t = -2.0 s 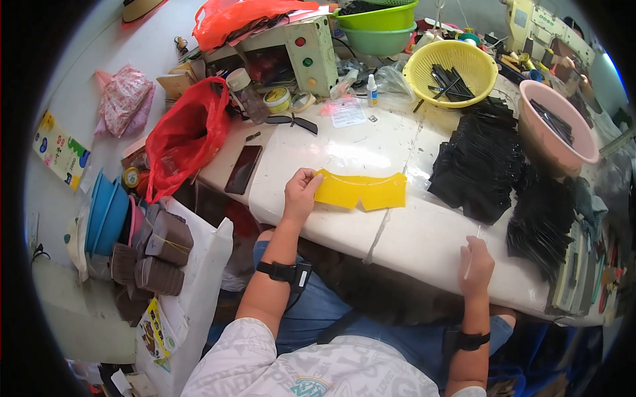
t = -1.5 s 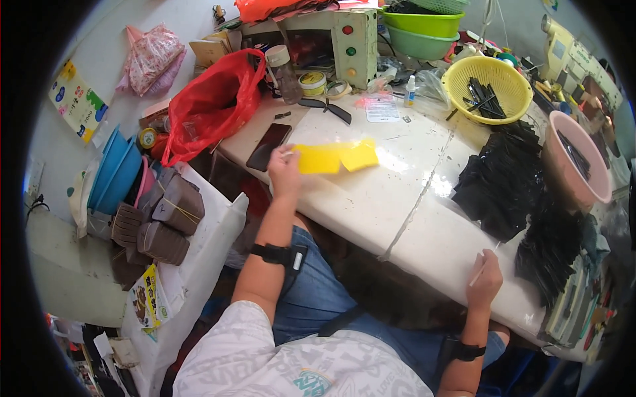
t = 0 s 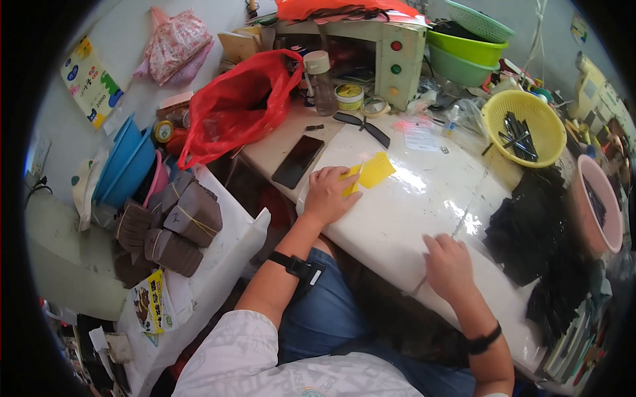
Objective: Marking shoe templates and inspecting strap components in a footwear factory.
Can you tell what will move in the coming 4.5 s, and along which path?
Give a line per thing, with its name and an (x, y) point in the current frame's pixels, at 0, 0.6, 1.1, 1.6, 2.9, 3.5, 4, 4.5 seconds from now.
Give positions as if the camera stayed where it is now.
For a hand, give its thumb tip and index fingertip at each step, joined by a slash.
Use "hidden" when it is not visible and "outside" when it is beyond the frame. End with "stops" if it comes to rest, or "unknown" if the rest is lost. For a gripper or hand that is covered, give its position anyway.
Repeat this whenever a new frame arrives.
small black buckle strap: (314, 127) (314, 127) (372, 211) (436, 315) (436, 331) (436, 331) (436, 331) (438, 323)
left hand: (358, 196)/(357, 177) (314, 128)/(312, 126) (310, 120)/(309, 116) (436, 312)/(441, 309) (440, 331)/(443, 330) (436, 333)/(437, 330) (437, 333)/(440, 330) (440, 324)/(441, 324)
right hand: (430, 256)/(428, 238) (493, 301)/(495, 296) (492, 302)/(494, 300) (454, 316)/(446, 318) (443, 331)/(439, 334) (449, 333)/(446, 331) (438, 338)/(445, 329) (453, 327)/(442, 327)

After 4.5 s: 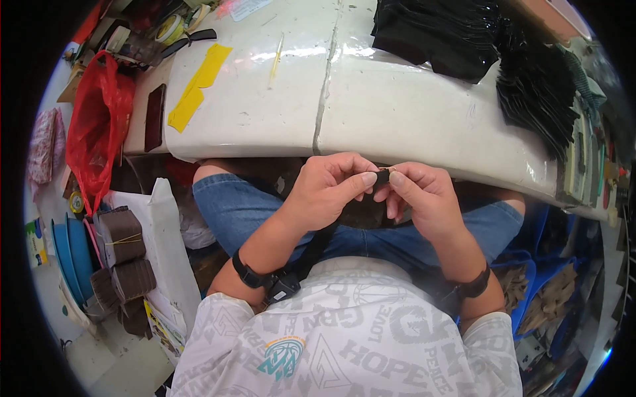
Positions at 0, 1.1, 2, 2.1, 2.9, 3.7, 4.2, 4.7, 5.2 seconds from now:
small black buckle strap: (383, 177) (386, 175) (385, 184) (385, 183) (217, 52) (179, 68) (162, 76) stops
black bow strap with silver ornament: (188, 39) (188, 39) (188, 39) (188, 39) (188, 39) (188, 39) (221, 26) (366, 105) (378, 111)
left hand: (372, 178)/(377, 178) (371, 173)/(378, 159) (368, 181)/(374, 176) (369, 182)/(375, 177) (219, 51)/(221, 54) (174, 54)/(170, 49) (208, 37)/(207, 30) (351, 112)/(357, 98) (360, 104)/(368, 96)
right hand: (394, 174)/(382, 181) (391, 188)/(394, 160) (395, 187)/(397, 178) (396, 188)/(396, 179) (426, 121)/(429, 119) (450, 122)/(450, 128) (442, 120)/(442, 124) (388, 138)/(384, 142) (388, 132)/(383, 131)

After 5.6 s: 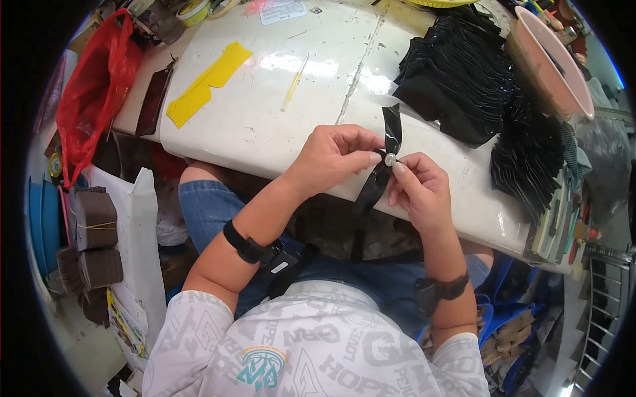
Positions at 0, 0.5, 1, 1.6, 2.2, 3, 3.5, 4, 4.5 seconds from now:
black bow strap with silver ornament: (390, 160) (390, 156) (391, 156) (391, 177) (410, 180) (408, 157) (407, 165) (403, 167) (413, 169)
left hand: (375, 154)/(381, 149) (382, 165)/(384, 164) (378, 164)/(372, 169) (368, 184)/(372, 180) (344, 145)/(359, 131) (396, 154)/(394, 164) (392, 158)/(390, 170) (392, 163)/(383, 173) (390, 170)/(391, 171)
right hand: (395, 167)/(390, 171) (398, 164)/(391, 166) (402, 158)/(396, 163) (425, 156)/(415, 157) (443, 215)/(435, 204) (425, 206)/(426, 194) (436, 181)/(436, 177) (429, 181)/(431, 176) (438, 174)/(433, 167)

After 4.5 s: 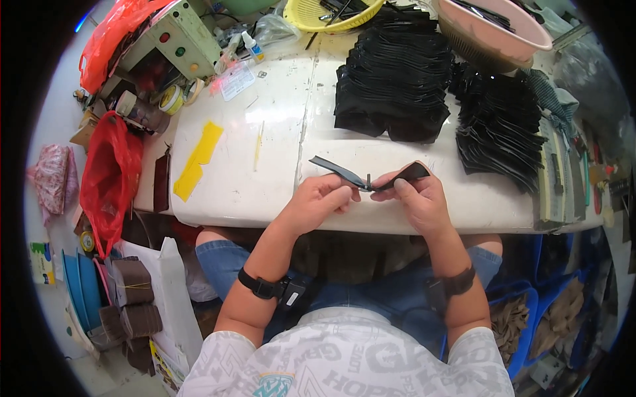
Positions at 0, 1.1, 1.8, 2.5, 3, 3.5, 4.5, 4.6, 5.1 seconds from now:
black bow strap with silver ornament: (367, 187) (372, 189) (378, 192) (359, 191) (360, 195) (352, 189) (230, 149) (201, 142) (179, 112)
left hand: (351, 194)/(357, 194) (363, 188)/(363, 185) (370, 196)/(375, 189) (353, 193)/(358, 185) (352, 198)/(353, 187) (348, 195)/(346, 186) (232, 151)/(235, 149) (200, 142)/(202, 143) (175, 111)/(175, 113)
right hand: (396, 182)/(389, 178) (377, 198)/(381, 191) (375, 203)/(379, 197) (364, 203)/(365, 206) (362, 207)/(364, 205) (357, 203)/(360, 199) (386, 189)/(384, 195) (385, 188)/(384, 192) (398, 178)/(398, 187)

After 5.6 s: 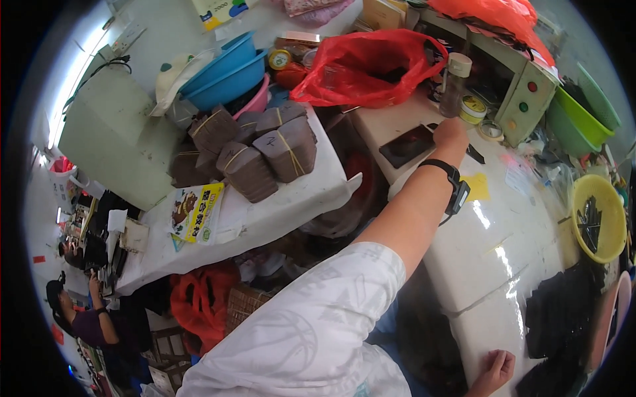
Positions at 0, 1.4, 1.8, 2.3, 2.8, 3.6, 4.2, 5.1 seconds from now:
left hand: (457, 131)/(456, 130) (462, 229)/(468, 219) (464, 228)/(471, 215) (468, 232)/(472, 216) (463, 229)/(463, 221) (460, 241)/(464, 223) (451, 241)/(457, 225) (449, 220)/(445, 214)
right hand: (503, 351)/(498, 353) (531, 342)/(524, 348) (530, 339)/(528, 340) (533, 337)/(528, 340) (529, 341)/(531, 337) (531, 325)/(529, 325) (500, 392)/(500, 389) outside

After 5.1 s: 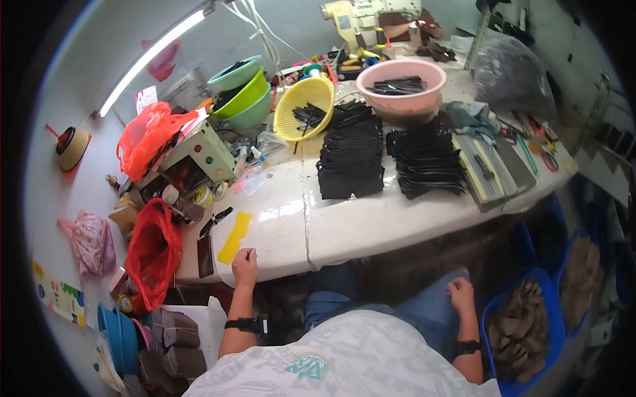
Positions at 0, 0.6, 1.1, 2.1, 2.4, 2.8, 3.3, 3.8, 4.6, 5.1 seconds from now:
stack of black shoe pieces: (351, 159) (351, 159) (351, 159) (359, 163) (358, 168) (360, 174) (341, 193) (339, 198) (336, 198) (341, 197)
left hand: (256, 250)/(252, 252) (308, 255)/(307, 250) (281, 257)/(280, 253) (351, 139)/(342, 137) (353, 149)/(349, 144) (366, 160)/(359, 149) (341, 195)/(338, 165) (343, 195)/(338, 170) (338, 234)/(329, 182) (337, 229)/(332, 182)
right hand: (449, 284)/(450, 286) (459, 323)/(460, 325) (463, 276)/(462, 264) (361, 214)/(359, 202) (362, 212)/(360, 203) (365, 215)/(362, 208) (340, 230)/(342, 228) (341, 230)/(337, 203) (355, 231)/(354, 219) (382, 231)/(385, 213)

